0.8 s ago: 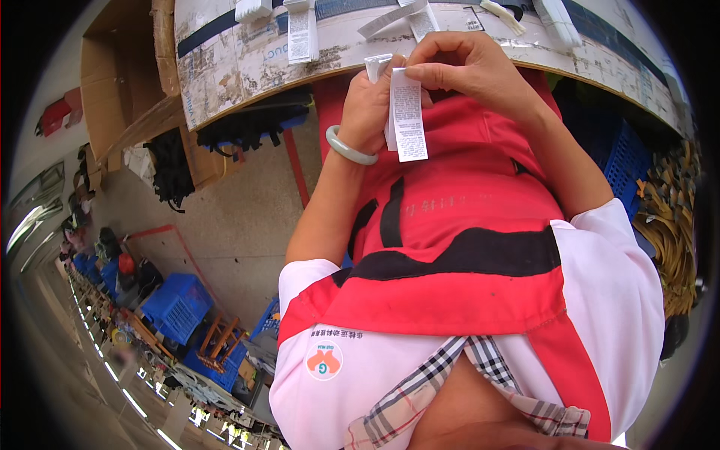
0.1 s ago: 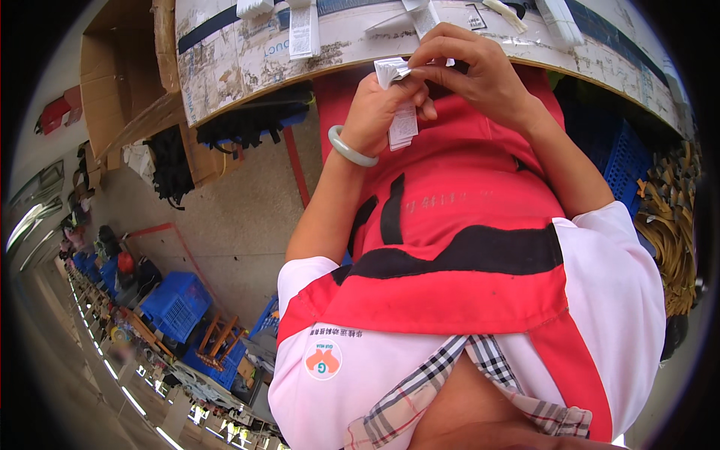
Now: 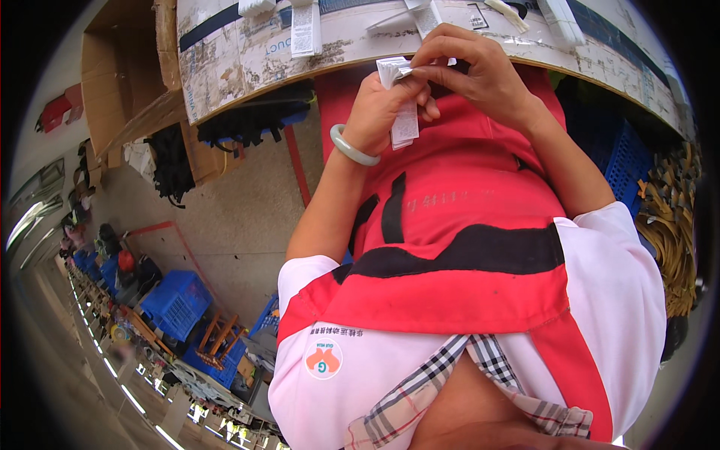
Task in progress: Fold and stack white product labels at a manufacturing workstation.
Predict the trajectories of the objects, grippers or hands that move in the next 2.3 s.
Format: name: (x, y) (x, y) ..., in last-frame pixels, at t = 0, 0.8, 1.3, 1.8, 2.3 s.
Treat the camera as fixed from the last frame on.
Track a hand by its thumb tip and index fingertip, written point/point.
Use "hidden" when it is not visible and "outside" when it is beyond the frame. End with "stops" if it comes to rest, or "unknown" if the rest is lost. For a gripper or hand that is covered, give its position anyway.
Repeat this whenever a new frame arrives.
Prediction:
stack of white labels: (399, 101) (398, 83) (372, 66) (380, 71) (398, 101)
white printed label: (393, 18) (403, 4) (407, 76) (413, 83) (409, 105)
left hand: (418, 75)/(424, 82) (421, 75)/(426, 75) (393, 67)/(397, 55) (397, 75)/(401, 60) (399, 60)/(426, 78)
right hand: (423, 71)/(423, 63) (423, 3)/outside (420, 48)/(417, 46) (420, 60)/(419, 61) (413, 70)/(413, 69)

